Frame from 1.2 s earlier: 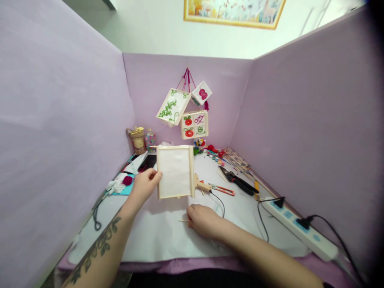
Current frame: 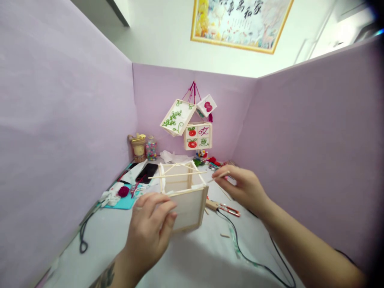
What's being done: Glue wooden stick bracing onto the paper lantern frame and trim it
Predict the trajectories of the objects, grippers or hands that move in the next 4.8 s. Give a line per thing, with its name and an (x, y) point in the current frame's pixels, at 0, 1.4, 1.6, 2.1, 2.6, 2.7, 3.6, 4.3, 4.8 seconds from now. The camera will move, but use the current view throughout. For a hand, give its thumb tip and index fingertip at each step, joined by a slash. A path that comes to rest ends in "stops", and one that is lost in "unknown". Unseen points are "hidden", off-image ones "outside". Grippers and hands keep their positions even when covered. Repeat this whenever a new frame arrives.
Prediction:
red thread snips: (229, 210) (229, 210) (229, 210) (229, 210) (224, 205) (229, 201) (216, 179) (203, 189) (216, 180)
thin wooden stick: (217, 178) (185, 191) (186, 189) (192, 185) (170, 180) (170, 182) (186, 210) (178, 214) (180, 210)
left hand: (170, 212)/(174, 206) (182, 196)/(184, 194) (182, 193)/(183, 194) (180, 191)/(180, 194) (150, 189)/(148, 189) (150, 190)/(148, 190) (165, 214)/(168, 216) (157, 218)/(159, 218) (163, 213)/(166, 212)
right hand: (217, 179)/(215, 181) (193, 181)/(189, 186) (195, 176)/(188, 180) (221, 187)/(215, 191) (236, 213)/(230, 209) (238, 207)/(234, 206) (213, 186)/(211, 179) (205, 192)/(203, 192) (207, 185)/(205, 185)

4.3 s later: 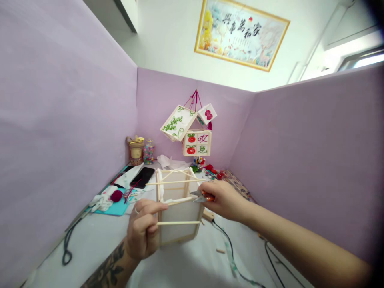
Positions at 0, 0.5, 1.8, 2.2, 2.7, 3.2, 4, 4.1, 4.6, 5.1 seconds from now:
beige hot glue gun: (208, 215) (208, 215) (208, 215) (208, 215) (208, 215) (205, 211) (238, 169) (232, 172) (213, 178) (213, 185)
red thread snips: (202, 197) (216, 189) (202, 189) (195, 197) (222, 191) (224, 200) (231, 222) stops
thin wooden stick: (177, 223) (179, 219) (181, 219) (181, 219) (181, 224) (184, 225) (172, 194) (174, 197) (176, 205) (180, 210)
left hand: (153, 226)/(155, 227) (160, 221)/(163, 221) (163, 221)/(165, 220) (163, 220)/(165, 220) (160, 227)/(163, 226) (162, 227)/(163, 226) (154, 201)/(155, 201) (157, 202)/(159, 201) (162, 213)/(165, 214) (166, 219)/(168, 221)
right hand: (204, 200)/(202, 200) (206, 193)/(204, 193) (200, 196)/(202, 199) (198, 197)/(196, 202) (222, 196)/(221, 197) (207, 215)/(206, 207) (242, 183)/(235, 184) (232, 187)/(227, 186) (214, 190)/(217, 195) (214, 195)/(217, 203)

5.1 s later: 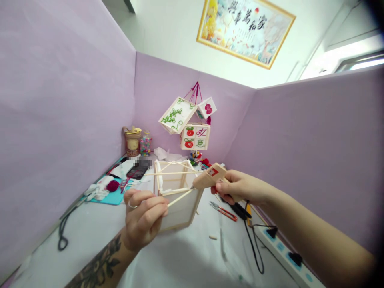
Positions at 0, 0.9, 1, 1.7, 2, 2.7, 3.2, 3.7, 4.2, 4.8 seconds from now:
beige hot glue gun: (211, 176) (212, 176) (213, 176) (215, 180) (218, 185) (211, 178) (199, 172) (204, 166) (238, 175) (202, 212)
thin wooden stick: (179, 198) (181, 203) (181, 203) (182, 203) (182, 206) (183, 211) (181, 203) (181, 203) (172, 195) (180, 188)
left hand: (165, 207)/(167, 209) (167, 213)/(169, 215) (167, 214)/(168, 216) (167, 212)/(169, 214) (164, 217)/(167, 218) (166, 216)/(167, 218) (170, 204)/(176, 205) (170, 204)/(177, 205) (153, 203)/(152, 205) (165, 199)/(167, 203)
right hand: (212, 186)/(214, 193) (213, 186)/(220, 194) (214, 186)/(221, 194) (214, 195)/(223, 197) (218, 201)/(219, 199) (212, 191)/(214, 193) (204, 181)/(209, 186) (210, 173)/(211, 178) (240, 180)/(230, 184) (212, 222)/(209, 216)

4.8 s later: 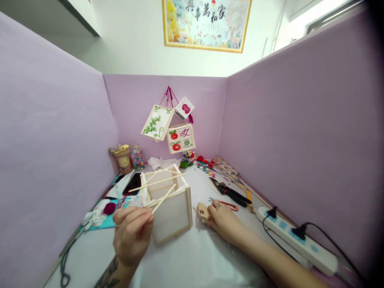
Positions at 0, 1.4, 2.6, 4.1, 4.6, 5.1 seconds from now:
beige hot glue gun: (203, 213) (206, 224) stops
thin wooden stick: (163, 198) (160, 203) (156, 205) (175, 188) (172, 190) (171, 192)
left hand: (149, 213)/(150, 217) (144, 217)/(144, 220) (139, 225)/(138, 226) (167, 201)/(171, 199) (166, 202)/(170, 200) (165, 202)/(167, 200)

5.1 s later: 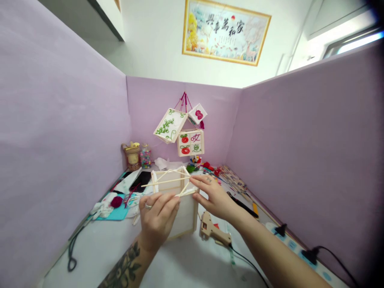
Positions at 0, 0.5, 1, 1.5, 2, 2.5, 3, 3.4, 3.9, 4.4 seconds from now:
beige hot glue gun: (212, 229) (212, 229) (212, 229) (212, 229) (212, 229) (211, 226) (225, 206) (217, 180) (212, 179) (210, 179)
thin wooden stick: (183, 191) (186, 190) (185, 188) (185, 189) (187, 186) stops
right hand: (193, 194)/(186, 180) (194, 195)/(187, 180) (195, 196)/(187, 180) (194, 198)/(188, 180) (204, 194)/(201, 169) (225, 236)/(223, 232) (226, 211)/(221, 215) (211, 188)/(211, 193) (206, 187)/(208, 192) (205, 187)/(208, 190)

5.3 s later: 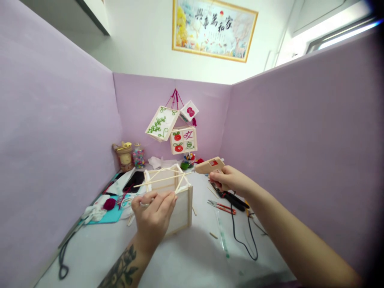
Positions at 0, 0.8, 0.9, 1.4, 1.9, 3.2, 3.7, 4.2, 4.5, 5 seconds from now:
beige hot glue gun: (211, 166) (201, 170) (201, 170) (201, 170) (199, 168) (199, 166) (200, 168) (200, 169) (199, 168) (221, 178)
right hand: (207, 176)/(213, 181) (200, 181)/(202, 182) (199, 181)/(202, 182) (200, 181)/(203, 183) (198, 179)/(201, 180) (200, 176)/(205, 180) (200, 179)/(203, 180) (200, 178)/(203, 181) (198, 180)/(202, 182) (215, 184)/(212, 190)

